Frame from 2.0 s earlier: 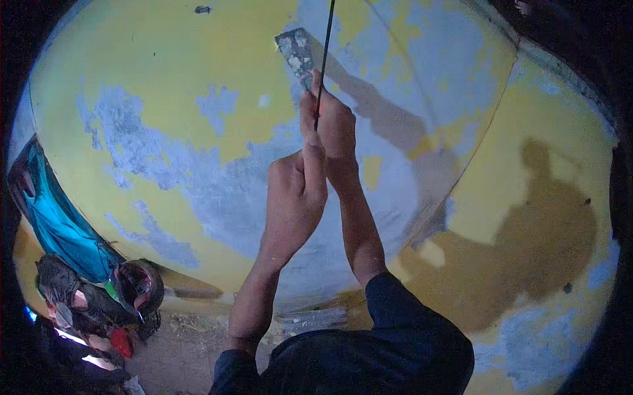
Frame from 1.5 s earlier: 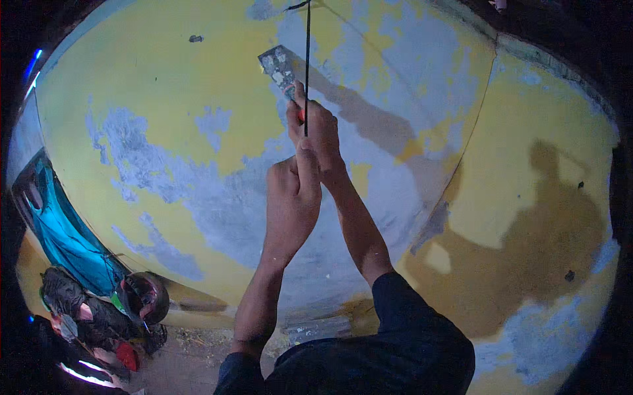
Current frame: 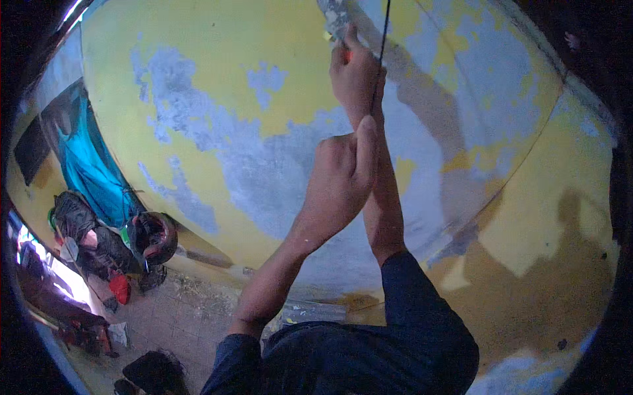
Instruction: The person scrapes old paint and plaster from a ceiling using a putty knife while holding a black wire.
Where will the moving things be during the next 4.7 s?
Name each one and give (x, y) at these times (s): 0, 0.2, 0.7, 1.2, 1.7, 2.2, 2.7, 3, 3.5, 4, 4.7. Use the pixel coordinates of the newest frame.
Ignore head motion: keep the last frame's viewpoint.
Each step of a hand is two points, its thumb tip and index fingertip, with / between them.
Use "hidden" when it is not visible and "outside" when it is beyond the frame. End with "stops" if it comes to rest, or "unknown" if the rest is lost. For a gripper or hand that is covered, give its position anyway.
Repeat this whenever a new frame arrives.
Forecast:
putty knife with orange handle: (339, 27) outside (356, 110) (337, 45) (341, 57) (336, 76) (327, 20) (344, 58) (352, 56) (367, 37) (382, 49)
black wire: (382, 51) (387, 39) (370, 42) (369, 40) (367, 33) (373, 38) (365, 38) (364, 34) (363, 41) (368, 37) (387, 40)
left hand: (371, 136)/(357, 153) (375, 148)/(371, 124) (363, 138)/(360, 141) (352, 147)/(348, 151) (342, 116)/(336, 151) (348, 119)/(339, 158) (336, 114)/(331, 152) (336, 114)/(329, 152) (334, 116)/(329, 152) (349, 127)/(344, 147) (360, 120)/(350, 164)
right hand: (335, 47)/(337, 49) (347, 21)/(350, 22) (362, 133)/(370, 116) (335, 70)/(342, 61) (343, 88)/(359, 63) (336, 103)/(345, 84) (326, 45)/(341, 29) (346, 82)/(358, 62) (353, 79)/(362, 64) (359, 65)/(369, 55) (382, 76)/(395, 53)

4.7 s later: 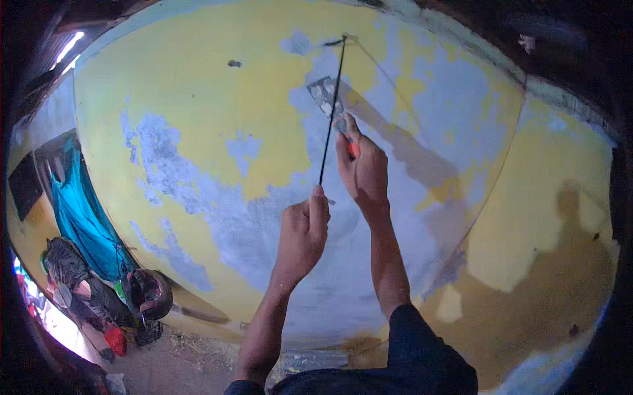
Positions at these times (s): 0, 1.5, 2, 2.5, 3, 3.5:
putty knife with orange handle: (334, 113) (394, 154) (388, 155) (360, 171) (355, 156) (362, 178)
black wire: (333, 109) (286, 53) (287, 65) (305, 90) (318, 88) (328, 96)
left hand: (317, 189)/(314, 226) (203, 96)/(214, 85) (250, 109)/(237, 115) (289, 135)/(274, 154) (298, 134)/(284, 161) (317, 134)/(299, 163)
right hand: (337, 139)/(347, 114) (404, 176)/(408, 155) (401, 182)/(406, 159) (366, 200)/(375, 175) (360, 184)/(368, 161) (366, 205)/(374, 182)

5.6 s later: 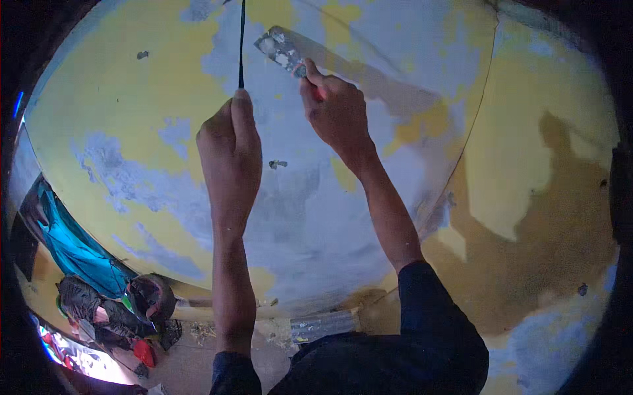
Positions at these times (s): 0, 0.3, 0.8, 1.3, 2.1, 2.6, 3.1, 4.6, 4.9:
putty knife with orange handle: (291, 60) (253, 24) (284, 42) (232, 13) (231, 4) outside (205, 26) (270, 214) (230, 186)
black wire: (242, 43) (238, 34) (234, 34) (236, 24) outside outside (223, 24) (233, 52) (238, 67)
left hand: (238, 96)/(239, 133) (235, 88)/(236, 127) (233, 96)/(231, 131) (222, 83)/(232, 119) outside (236, 9)/(225, 5) (244, 69)/(250, 94) (248, 110)/(256, 132) (247, 110)/(258, 129)
right hand: (305, 84)/(308, 66) (263, 40)/(270, 42) (296, 59)/(299, 44) (248, 34)/(259, 31) (247, 21)/(258, 26) (203, 9)/(210, 8) (210, 40)/(215, 43) (277, 244)/(280, 225) (239, 211)/(241, 190)

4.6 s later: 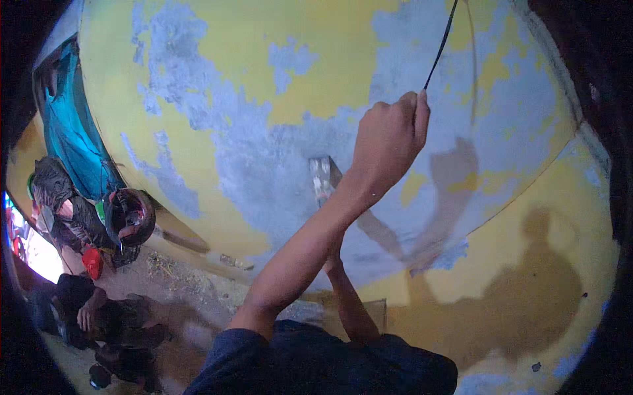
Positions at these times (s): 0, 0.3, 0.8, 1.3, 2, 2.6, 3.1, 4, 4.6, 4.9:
putty knife with orange handle: (323, 190) (309, 145) (317, 143) (335, 152) (362, 161) (323, 84) (375, 129) (406, 194) (379, 125) (370, 111)
black wire: (442, 43) (437, 58) (425, 55) hidden hidden (424, 55) (452, 57) (437, 43) (447, 65) (451, 78)
left hand: (422, 100)/(409, 121) (423, 100)/(412, 120) (411, 82)/(398, 104) (399, 4)/(353, 3) (400, 57)/(362, 66) (410, 83)/(393, 108) (439, 109)/(426, 128) (420, 96)/(409, 116) (443, 110)/(432, 132) (446, 104)/(435, 129)
right hand: (317, 222)/(327, 205) (305, 175)/(319, 155) (322, 191)/(334, 169) (333, 182)/(347, 160) (358, 190)/(372, 168) (339, 137)/(350, 125) (384, 182)/(392, 172) (398, 188)/(401, 181) (383, 180)/(393, 171) (378, 158)/(389, 144)

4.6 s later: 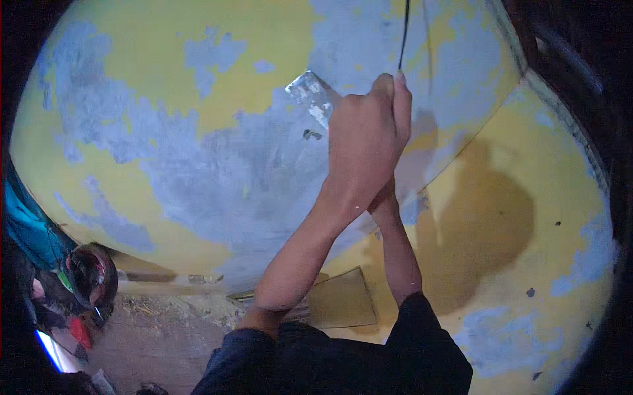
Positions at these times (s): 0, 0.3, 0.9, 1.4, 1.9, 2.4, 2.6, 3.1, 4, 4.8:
putty knife with orange handle: (318, 104) (308, 92) (325, 86) (288, 58) (286, 69) (182, 52) (157, 44) (273, 150) (146, 62) (158, 43)
black wire: (405, 34) (414, 49) (409, 27) (400, 22) (411, 19) (422, 1) (429, 3) (419, 3) (417, 10) (417, 14)
left hand: (404, 83)/(392, 107) (411, 78)/(398, 105) (401, 81)/(386, 105) (387, 65)/(369, 87) (400, 72)/(383, 99) (413, 61)/(388, 81) (416, 59)/(391, 84) (407, 66)/(385, 92) (400, 61)/(377, 89) (406, 63)/(381, 90)
right hand: (336, 162)/(344, 149) (326, 140)/(334, 123) (359, 143)/(368, 121) (330, 98)/(343, 76) (322, 99)/(325, 87) (207, 72)/(203, 53) (176, 63)/(178, 48) (282, 191)/(286, 170) (162, 86)/(164, 62) (173, 64)/(178, 55)

